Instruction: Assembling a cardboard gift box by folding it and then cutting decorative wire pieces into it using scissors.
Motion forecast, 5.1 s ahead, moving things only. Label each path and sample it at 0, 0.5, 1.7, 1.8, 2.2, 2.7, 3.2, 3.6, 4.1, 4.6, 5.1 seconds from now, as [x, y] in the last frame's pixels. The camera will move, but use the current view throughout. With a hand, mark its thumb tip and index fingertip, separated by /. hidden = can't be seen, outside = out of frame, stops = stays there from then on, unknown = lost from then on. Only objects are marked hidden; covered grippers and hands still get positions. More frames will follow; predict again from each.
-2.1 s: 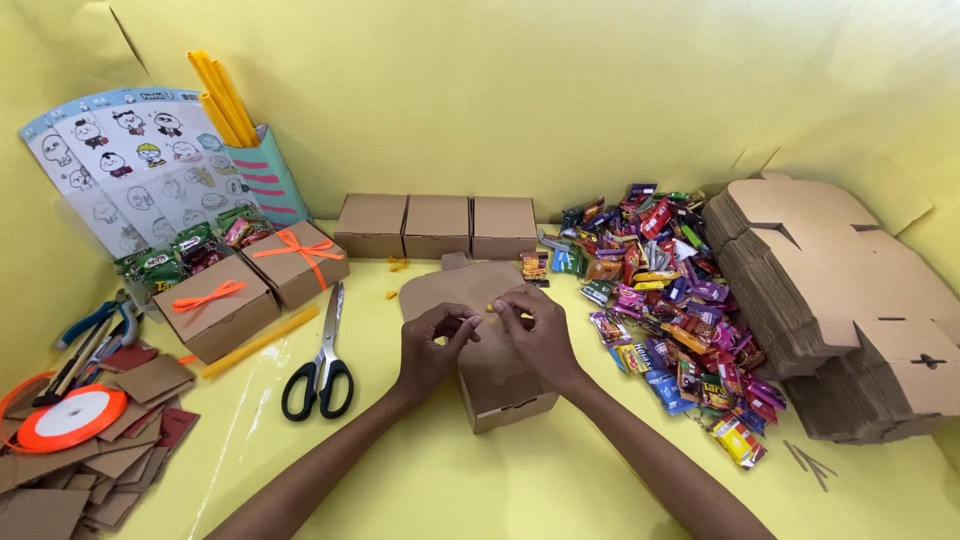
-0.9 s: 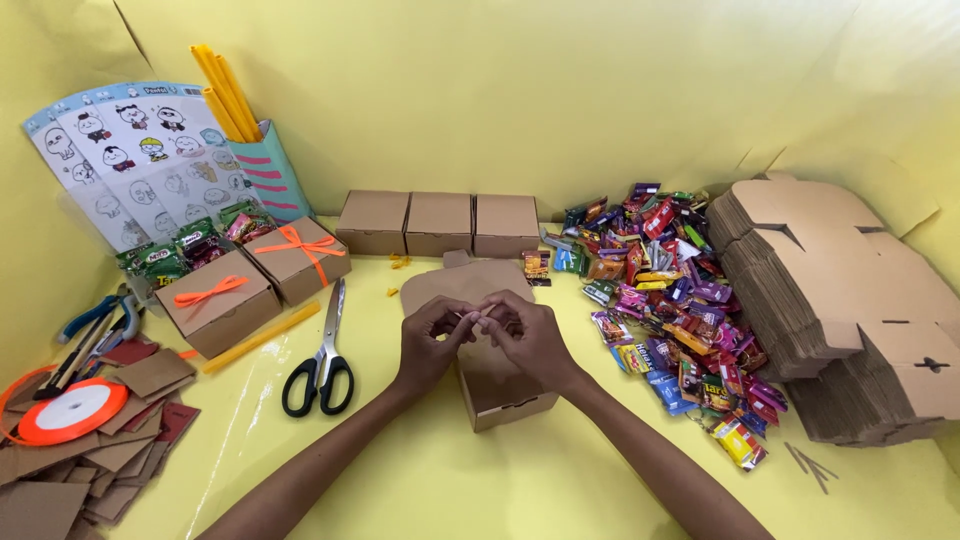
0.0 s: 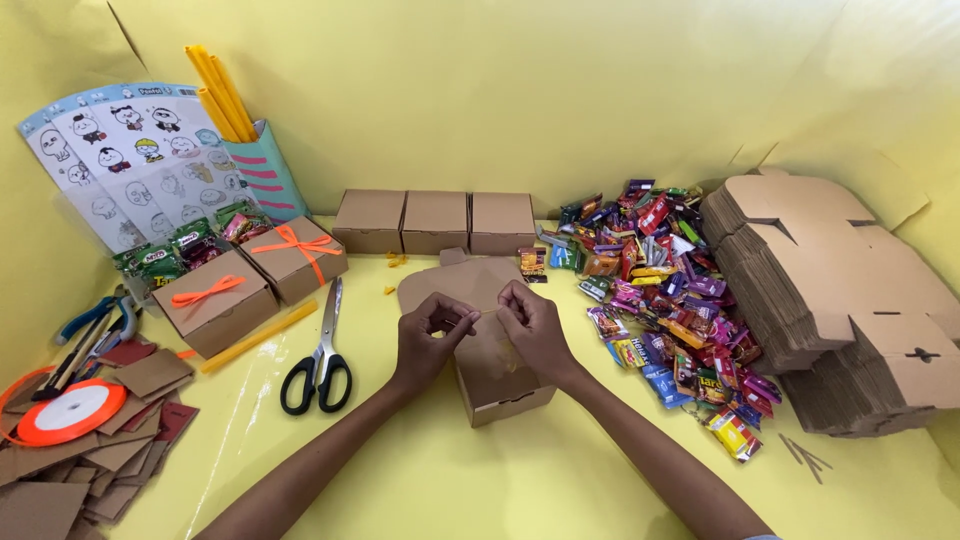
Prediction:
small yellow paper strip: [487, 312] [488, 303] [484, 309] [484, 313] [478, 315] [474, 310] [476, 310] [475, 315] [466, 318] [483, 317] [485, 313]
right hand: [501, 308]/[501, 313] [511, 297]/[508, 304] [491, 306]/[492, 309] [493, 309]/[492, 314] [497, 312]/[495, 316] [491, 306]/[484, 329] [500, 293]/[494, 294] [567, 522]/[574, 510] [468, 329]/[480, 345] [488, 321]/[487, 325] [492, 314]/[482, 314]

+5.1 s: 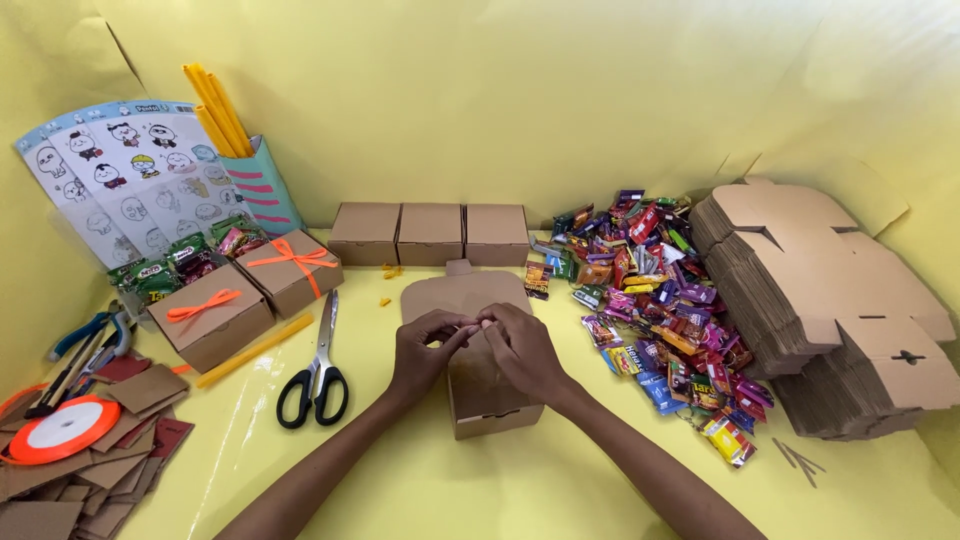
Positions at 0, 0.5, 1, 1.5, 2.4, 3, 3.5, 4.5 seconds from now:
right hand: [487, 323]/[477, 324] [484, 338]/[480, 335] [496, 323]/[492, 336] [504, 319]/[498, 333] [508, 309]/[498, 320] [487, 322]/[488, 338] [478, 332]/[466, 328] [490, 320]/[486, 328]

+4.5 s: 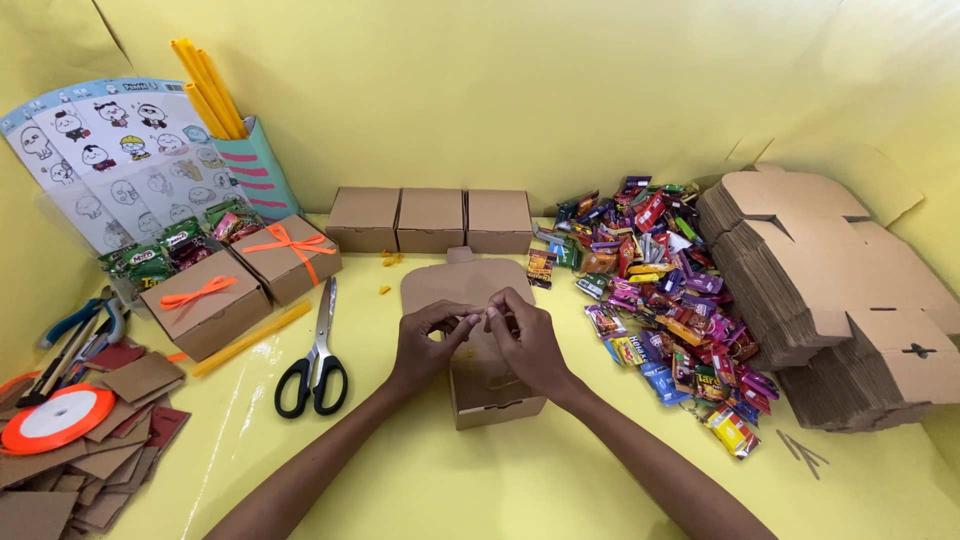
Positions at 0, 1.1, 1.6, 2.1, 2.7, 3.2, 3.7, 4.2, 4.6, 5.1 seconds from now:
right hand: [493, 309]/[488, 318] [512, 303]/[501, 314] [484, 319]/[490, 328] [483, 321]/[470, 317] [492, 305]/[490, 328] [501, 302]/[499, 327] [517, 293]/[504, 307] [502, 300]/[485, 285] [482, 317]/[481, 322] [494, 311]/[494, 322]

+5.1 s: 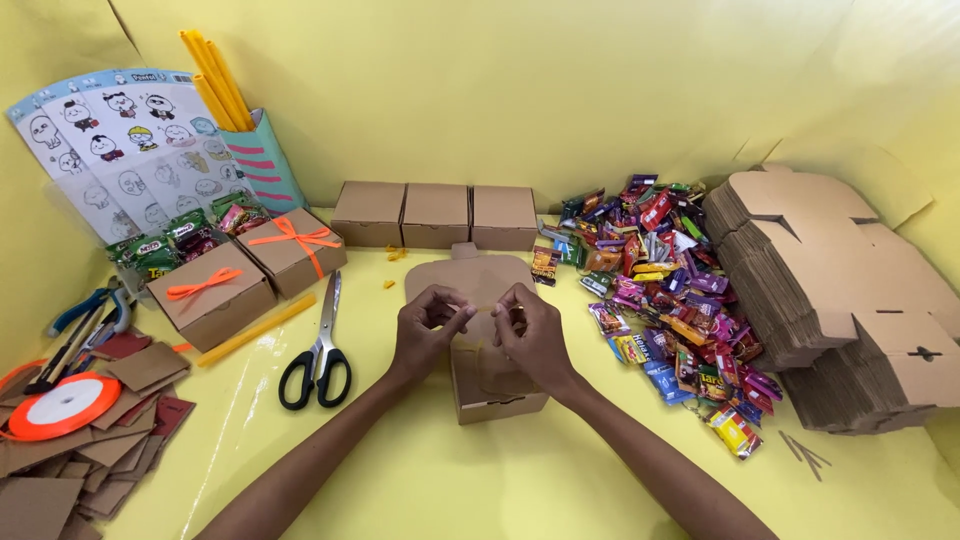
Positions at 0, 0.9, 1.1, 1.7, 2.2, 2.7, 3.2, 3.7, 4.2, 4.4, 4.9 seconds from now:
small yellow paper strip: [485, 309] [486, 307] [480, 307] [491, 312] [493, 312] [481, 314] [494, 316] [513, 323] [508, 324] [513, 322] [497, 314]
right hand: [498, 307]/[499, 319] [512, 311]/[500, 301] [490, 310]/[478, 306] [504, 311]/[501, 323] [508, 307]/[512, 329] [496, 317]/[520, 331] [506, 317]/[488, 325] [493, 321]/[507, 334] [497, 320]/[484, 324] [506, 313]/[497, 323] [503, 317]/[507, 315]

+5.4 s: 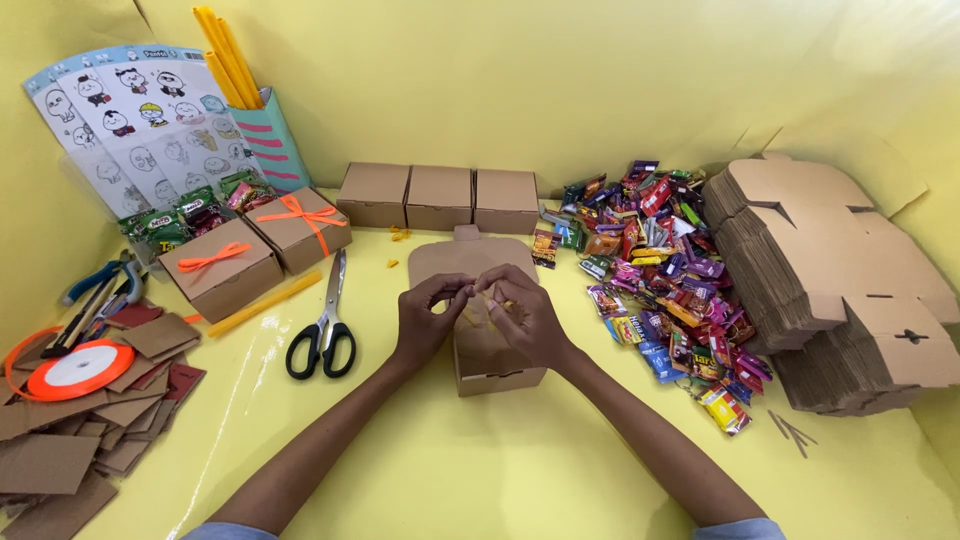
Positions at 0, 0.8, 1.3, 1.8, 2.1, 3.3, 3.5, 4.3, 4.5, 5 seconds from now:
left hand: [466, 288]/[472, 282] [469, 297]/[470, 294] [480, 304]/[478, 296] [472, 296]/[471, 291] [475, 301]/[475, 291] [475, 291]/[474, 286] stops
right hand: [487, 298]/[503, 316] [489, 291]/[480, 276] [490, 300]/[483, 286] [486, 300]/[485, 295] [484, 303]/[483, 298] [490, 294]/[489, 297] [492, 294]/[492, 302] [503, 291]/[509, 306] [484, 295]/[492, 298] [484, 291]/[480, 282]

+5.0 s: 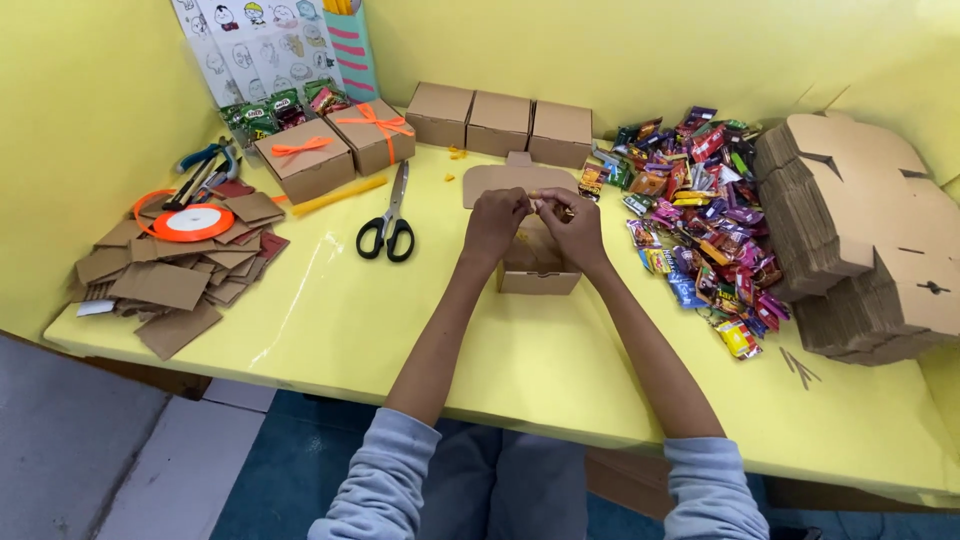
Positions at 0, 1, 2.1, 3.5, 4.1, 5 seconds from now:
right hand: [536, 202]/[533, 193] [542, 206]/[543, 196] [545, 204]/[551, 208] [532, 213]/[530, 202] [533, 213]/[530, 199] [549, 197]/[551, 204]

